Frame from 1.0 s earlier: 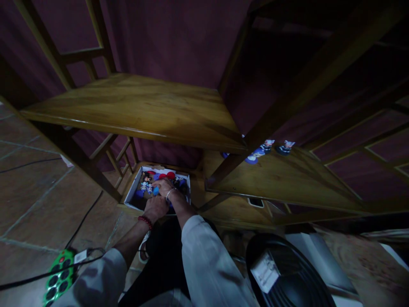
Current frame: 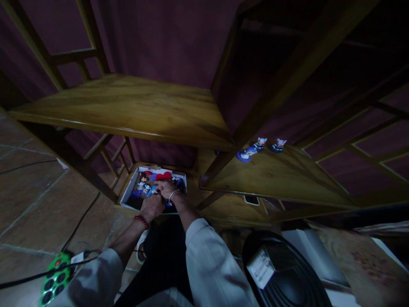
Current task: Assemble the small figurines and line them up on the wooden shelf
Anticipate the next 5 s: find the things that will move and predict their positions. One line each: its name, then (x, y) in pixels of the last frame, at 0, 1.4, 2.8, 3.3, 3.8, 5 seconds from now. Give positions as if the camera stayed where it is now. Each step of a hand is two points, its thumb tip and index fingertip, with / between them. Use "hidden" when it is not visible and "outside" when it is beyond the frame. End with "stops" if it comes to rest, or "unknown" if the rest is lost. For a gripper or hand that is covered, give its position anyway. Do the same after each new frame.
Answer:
small Mickey Mouse figurine: hidden hidden (162, 186) (164, 191) hidden (178, 191)
left hand: (164, 199)/(162, 202) (162, 200)/(162, 202) (159, 193)/(159, 189) (161, 193)/(162, 186) (159, 193)/(160, 189) (163, 190)/(166, 189)
right hand: (160, 187)/(153, 183) (158, 190)/(153, 190) (166, 186)/(163, 182) (168, 188)/(165, 188) unknown

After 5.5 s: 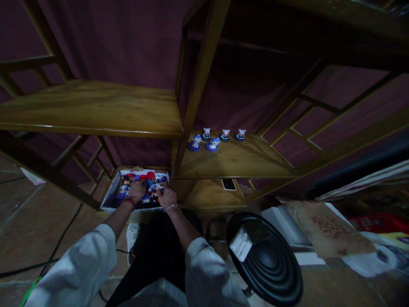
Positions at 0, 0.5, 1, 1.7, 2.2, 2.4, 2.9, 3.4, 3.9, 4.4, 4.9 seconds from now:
small Mickey Mouse figurine: (160, 188) (160, 189) (162, 186) (161, 189) (169, 197) (170, 199) (170, 200) stops
blue round figurine base: hidden hidden hidden (152, 192) (158, 201) (160, 204) stops
right hand: (159, 189)/(160, 185) (159, 189)/(161, 184) (160, 187)/(160, 182) (159, 190)/(159, 183) (167, 200)/(168, 191) (170, 203)/(171, 193) (171, 204)/(172, 194) (168, 202)/(170, 193) (165, 203)/(167, 192) stops

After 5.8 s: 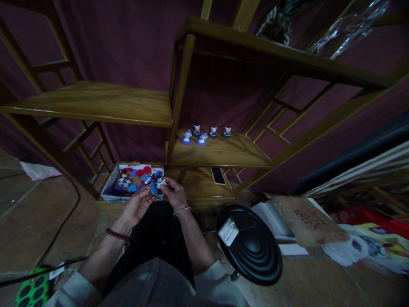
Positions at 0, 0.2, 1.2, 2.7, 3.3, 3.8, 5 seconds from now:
small Mickey Mouse figurine: (160, 182) (161, 183) (159, 184) (159, 185) (155, 186) (152, 185) (151, 185)
blue round figurine base: (153, 188) (153, 189) (154, 190) (152, 190) (149, 192) (147, 192) (145, 192)
left hand: (151, 189)/(151, 188) (152, 188)/(152, 188) (153, 188)/(153, 190) (152, 190)/(152, 188) (148, 189)/(148, 191) (145, 188)/(147, 189) (144, 196)/(142, 192)
right hand: (160, 186)/(161, 178) (160, 186)/(161, 179) (158, 188)/(159, 181) (158, 188)/(160, 181) (153, 189)/(153, 182) (152, 188)/(152, 182) (149, 189)/(148, 181)

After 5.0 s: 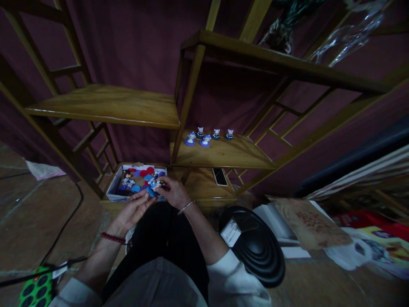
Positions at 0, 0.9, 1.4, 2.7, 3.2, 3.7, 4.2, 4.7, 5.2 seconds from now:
small Mickey Mouse figurine: (157, 184) (154, 186) (152, 188) (155, 191) (156, 195) stops
blue round figurine base: (151, 192) (150, 193) (150, 195) (152, 199) (153, 202) (152, 207) stops
left hand: (150, 195)/(149, 192) (152, 196)/(152, 193) (149, 196)/(148, 198) (153, 201)/(152, 198) (151, 202)/(152, 198) (152, 203)/(154, 200) (152, 201)/(154, 199) stops
right hand: (156, 189)/(154, 181) (154, 191)/(150, 184) (152, 191)/(147, 185) (156, 195)/(152, 187) (156, 198)/(153, 189) (155, 201)/(152, 192) stops

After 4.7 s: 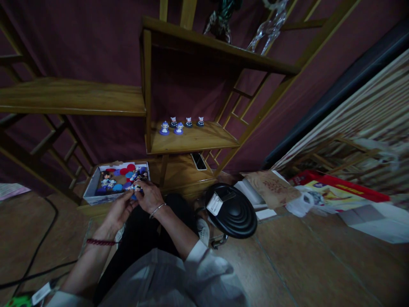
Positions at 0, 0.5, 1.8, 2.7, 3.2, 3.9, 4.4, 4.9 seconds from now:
small Mickey Mouse figurine: (137, 188) (137, 188) (143, 174) (143, 175) (144, 176) (145, 171) stops
blue round figurine base: (134, 196) (135, 195) (140, 180) (141, 182) (141, 183) (141, 178) (142, 177) (144, 179)
left hand: (134, 193)/(135, 189) (135, 190)/(135, 187) (139, 181)/(138, 178) (140, 183)/(139, 181) (140, 182)/(139, 183) (139, 180)/(137, 175) (140, 179)/(139, 174) (143, 181)/(142, 179)
right hand: (136, 192)/(132, 185) (137, 189)/(132, 183) (141, 177)/(140, 170) (142, 179)/(139, 172) (142, 179)/(138, 172) (144, 176)/(141, 165) (143, 175)/(142, 167) (145, 176)/(142, 171)

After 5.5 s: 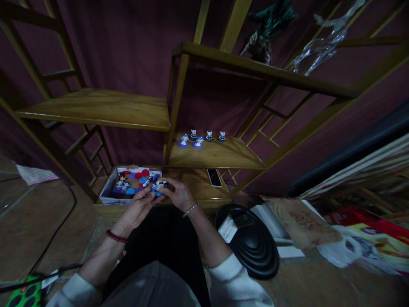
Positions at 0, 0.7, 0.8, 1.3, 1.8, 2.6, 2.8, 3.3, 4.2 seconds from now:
small Mickey Mouse figurine: (162, 185) (165, 184) (167, 183) (172, 182) (181, 183) (186, 189) (186, 187) (191, 181) (214, 166)
blue round figurine base: (158, 192) (162, 190) (165, 190) (171, 189) (178, 191) (185, 197) (185, 194) (190, 188) (211, 171)
left hand: (157, 193)/(158, 188) (163, 190)/(163, 182) (164, 190)/(164, 182) (172, 188)/(172, 180) (182, 191)/(181, 182) (190, 197)/(188, 189) (189, 195)/(188, 186) (194, 188)/(191, 179) (209, 175)/(210, 166)
right hand: (159, 190)/(157, 181) (166, 188)/(165, 182) (168, 188)/(166, 182) (174, 186)/(173, 180) (180, 189)/(179, 180) (185, 193)/(183, 186) (185, 192)/(184, 184) (193, 185)/(190, 179) (217, 170)/(214, 165)

